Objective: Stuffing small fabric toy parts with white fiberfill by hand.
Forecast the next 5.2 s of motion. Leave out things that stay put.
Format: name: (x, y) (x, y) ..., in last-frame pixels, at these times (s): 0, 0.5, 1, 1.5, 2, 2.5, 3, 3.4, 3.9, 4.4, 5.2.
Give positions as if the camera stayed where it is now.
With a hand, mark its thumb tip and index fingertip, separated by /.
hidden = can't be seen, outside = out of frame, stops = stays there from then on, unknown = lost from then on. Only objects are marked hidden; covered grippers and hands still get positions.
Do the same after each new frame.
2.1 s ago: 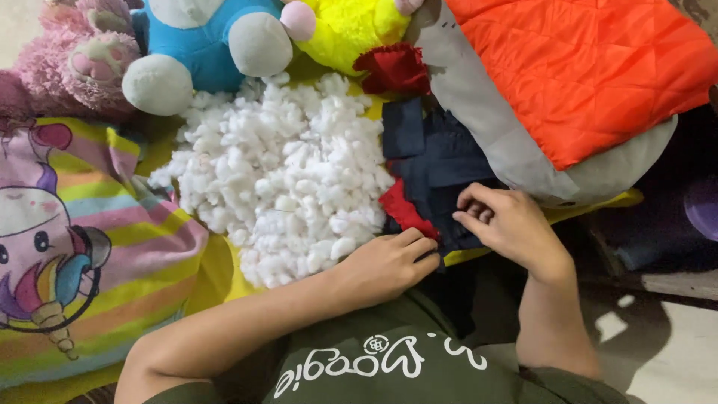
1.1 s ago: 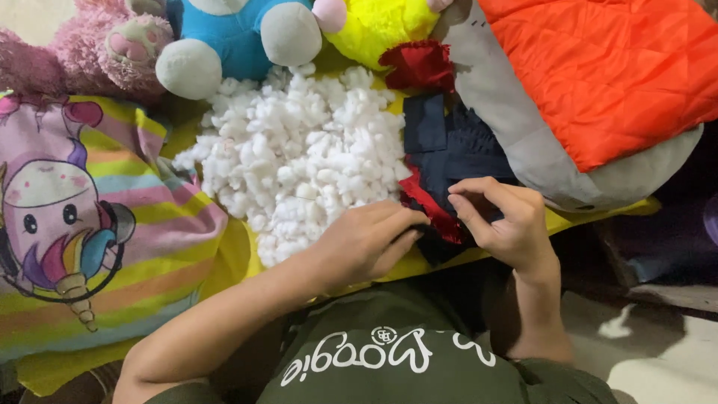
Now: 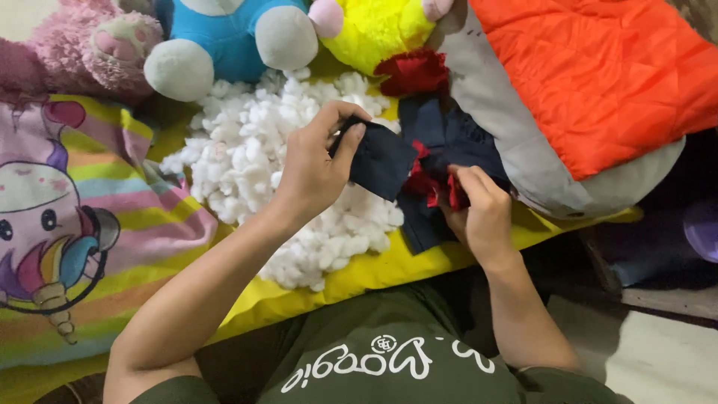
small navy fabric pouch: (377, 158) (296, 177) (300, 182) (296, 152) (291, 135) (304, 161) (299, 171) (306, 177) (241, 152) (283, 161) (286, 161)
small red fabric piece: (433, 183) (360, 247) stops
left hand: (353, 124)/(368, 119) (272, 141)/(279, 135) (282, 157)/(282, 150) (261, 149)/(222, 120) (273, 158)/(255, 140) (277, 174)/(291, 172) (253, 167)/(272, 168) (272, 174)/(289, 165) (216, 153)/(220, 144) (251, 158)/(262, 149) (268, 161)/(272, 148)
right hand: (429, 188)/(441, 174) (407, 216)/(405, 156) (355, 190)/(349, 145) (305, 131)/(299, 123) (302, 154)/(305, 97) (311, 176)/(305, 139) (322, 161)/(318, 150) (333, 159)/(315, 160) (304, 175)/(301, 156) (327, 138)/(329, 132) (321, 146)/(311, 146)

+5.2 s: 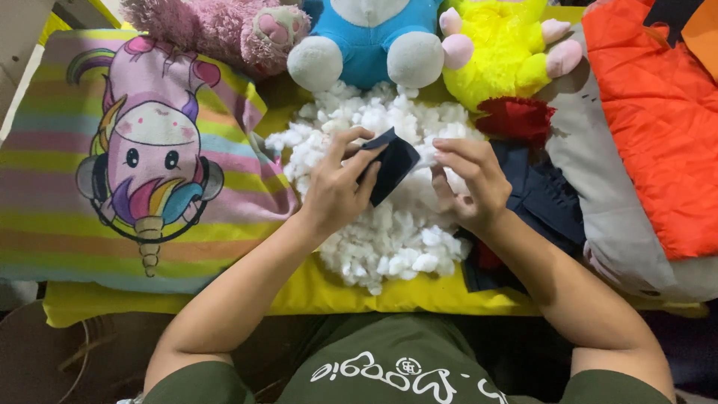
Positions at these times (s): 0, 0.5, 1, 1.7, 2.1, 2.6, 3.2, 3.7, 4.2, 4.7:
small navy fabric pouch: (388, 164) (399, 170) (400, 177) (403, 178) (388, 180) (394, 182) (394, 180) (396, 177) (416, 156) (409, 160)
white fiberfill tuft: (440, 160) (392, 187) (388, 196) (388, 183) (389, 179) (389, 174) hidden hidden hidden hidden
left hand: (376, 159)/(383, 149) (397, 183)/(396, 173) (390, 193)/(404, 177) (395, 191)/(409, 162) (375, 180)/(387, 142) (392, 184)/(395, 152) (386, 181)/(393, 165) (379, 171)/(394, 160) (404, 187)/(385, 137) (391, 179)/(403, 153)
right hand: (434, 159)/(430, 156) (407, 188)/(400, 185) (404, 187)/(398, 186) (405, 187)/(415, 194) (395, 185)/(390, 175) (409, 182)/(397, 180) (407, 182)/(405, 187) (408, 178)/(407, 187) (412, 171)/(431, 172) (406, 180)/(407, 177)

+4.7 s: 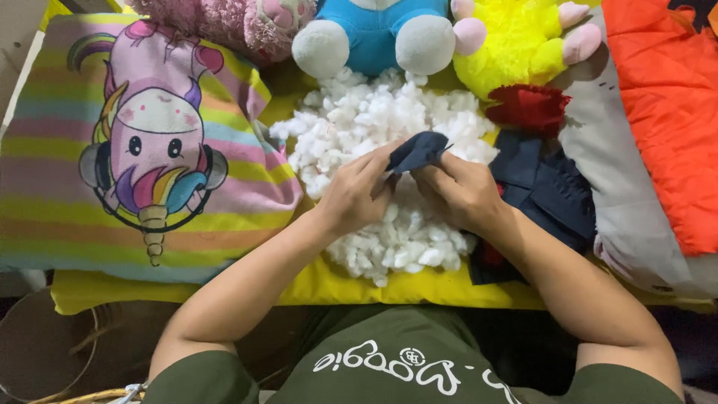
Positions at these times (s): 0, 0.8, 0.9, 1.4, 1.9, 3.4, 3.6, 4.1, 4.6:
small navy fabric pouch: (417, 151) (417, 167) (416, 167) (413, 156) (418, 142) (396, 146) (399, 150) (399, 148) (408, 150)
white fiberfill tuft: hidden hidden hidden hidden hidden (413, 166) (413, 154) (407, 148) (405, 166)
left hand: (399, 171)/(411, 144) (392, 184)/(414, 155) (393, 183)/(414, 157) (403, 181)/(401, 135) (400, 171)/(418, 165) (394, 166)/(396, 139) (397, 178)/(403, 148) (394, 176)/(406, 145) (393, 175)/(408, 151)
right hand: (414, 171)/(415, 169) (415, 183)/(425, 195) (418, 184)/(426, 196) (426, 175)/(417, 163) (425, 168)/(416, 156) (427, 175)/(418, 176) (424, 164)/(415, 166) (424, 163)/(410, 159) (415, 166)/(409, 164)

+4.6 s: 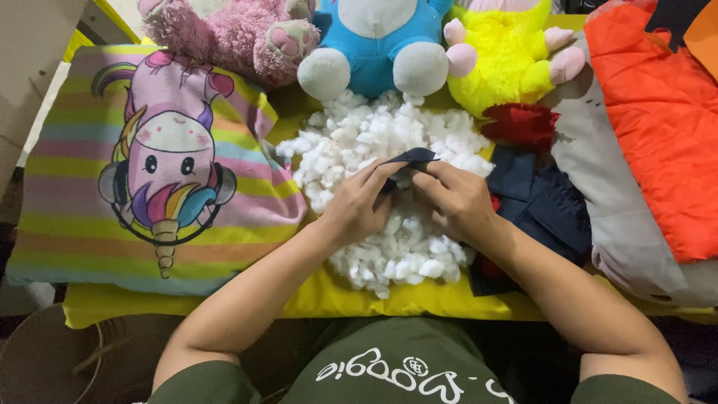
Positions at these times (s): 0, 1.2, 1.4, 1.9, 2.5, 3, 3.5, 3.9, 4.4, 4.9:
small navy fabric pouch: (406, 165) (404, 160) (406, 161) (411, 165) (401, 161) (381, 157) (393, 165) (402, 174) (405, 173) (386, 157)
white fiberfill tuft: hidden hidden hidden hidden hidden (421, 171) (413, 184) hidden hidden hidden
left hand: (393, 189)/(407, 166) (389, 189)/(400, 161) (392, 190)/(402, 164) (400, 193)/(407, 163) (396, 181)/(406, 167) (380, 165)/(379, 153) (397, 179)/(393, 163) (405, 188)/(406, 174) (399, 188)/(412, 172) (390, 175)/(393, 149)
right hand: (413, 179)/(408, 178) (404, 190)/(400, 183) (407, 189)/(399, 180) (412, 192)/(410, 190) (433, 172)/(424, 168) (415, 173)/(427, 173) (419, 187)/(417, 181) (421, 175)/(416, 179) (411, 188)/(411, 188) (428, 185)/(421, 170)

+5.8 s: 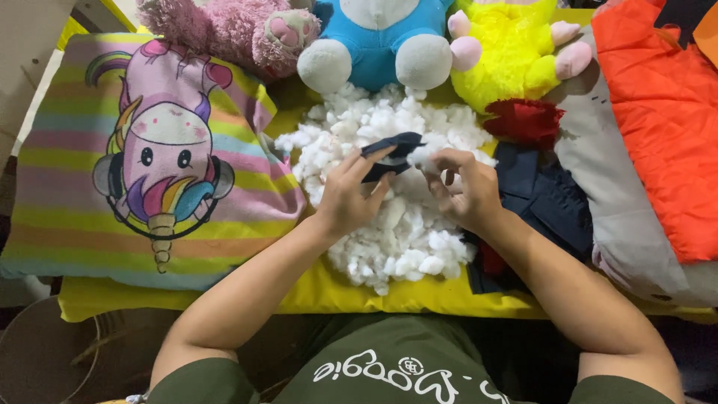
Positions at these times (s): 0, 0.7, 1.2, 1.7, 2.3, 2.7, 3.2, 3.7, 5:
small navy fabric pouch: (390, 155) (416, 157) (407, 157) (410, 161) (410, 158) (409, 155) (403, 162) (408, 157) (410, 157)
left hand: (391, 173)/(394, 148) (412, 176)/(425, 147) (405, 173)/(420, 144) (409, 174)/(420, 153) (403, 165)/(408, 158) (401, 160)/(402, 157) (410, 172)/(411, 163) (405, 166)/(403, 155) (408, 174)/(410, 156)
right hand: (429, 169)/(431, 152) (428, 157)/(423, 157) (421, 153)/(427, 156) (402, 177)/(410, 162) (424, 171)/(420, 164) (429, 163)/(428, 160) (432, 166)/(428, 162) (431, 154)/(429, 145) (415, 178)/(410, 180)

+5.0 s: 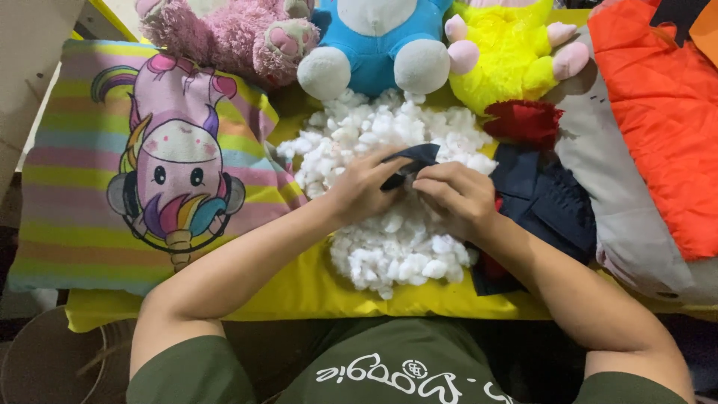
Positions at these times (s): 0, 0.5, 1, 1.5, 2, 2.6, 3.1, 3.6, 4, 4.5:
small navy fabric pouch: (412, 162) (407, 163) (409, 163) (405, 163) (407, 167) (410, 167) (410, 167) (408, 163) (407, 166) (392, 135)
left hand: (410, 178)/(411, 160) (411, 181)/(418, 158) (413, 182)/(418, 159) (410, 183)/(420, 154) (412, 186)/(427, 155) (407, 183)/(422, 157) (405, 181)/(423, 158) (405, 175)/(399, 169) (402, 180)/(402, 171) (393, 148)/(389, 138)
right hand: (417, 182)/(412, 185) (414, 186)/(410, 171) (416, 188)/(403, 175) (420, 180)/(414, 170) (424, 165)/(421, 168) (405, 184)/(414, 175) (418, 184)/(418, 179) (417, 180)/(415, 174) (418, 187)/(418, 175) (447, 152)/(442, 150)

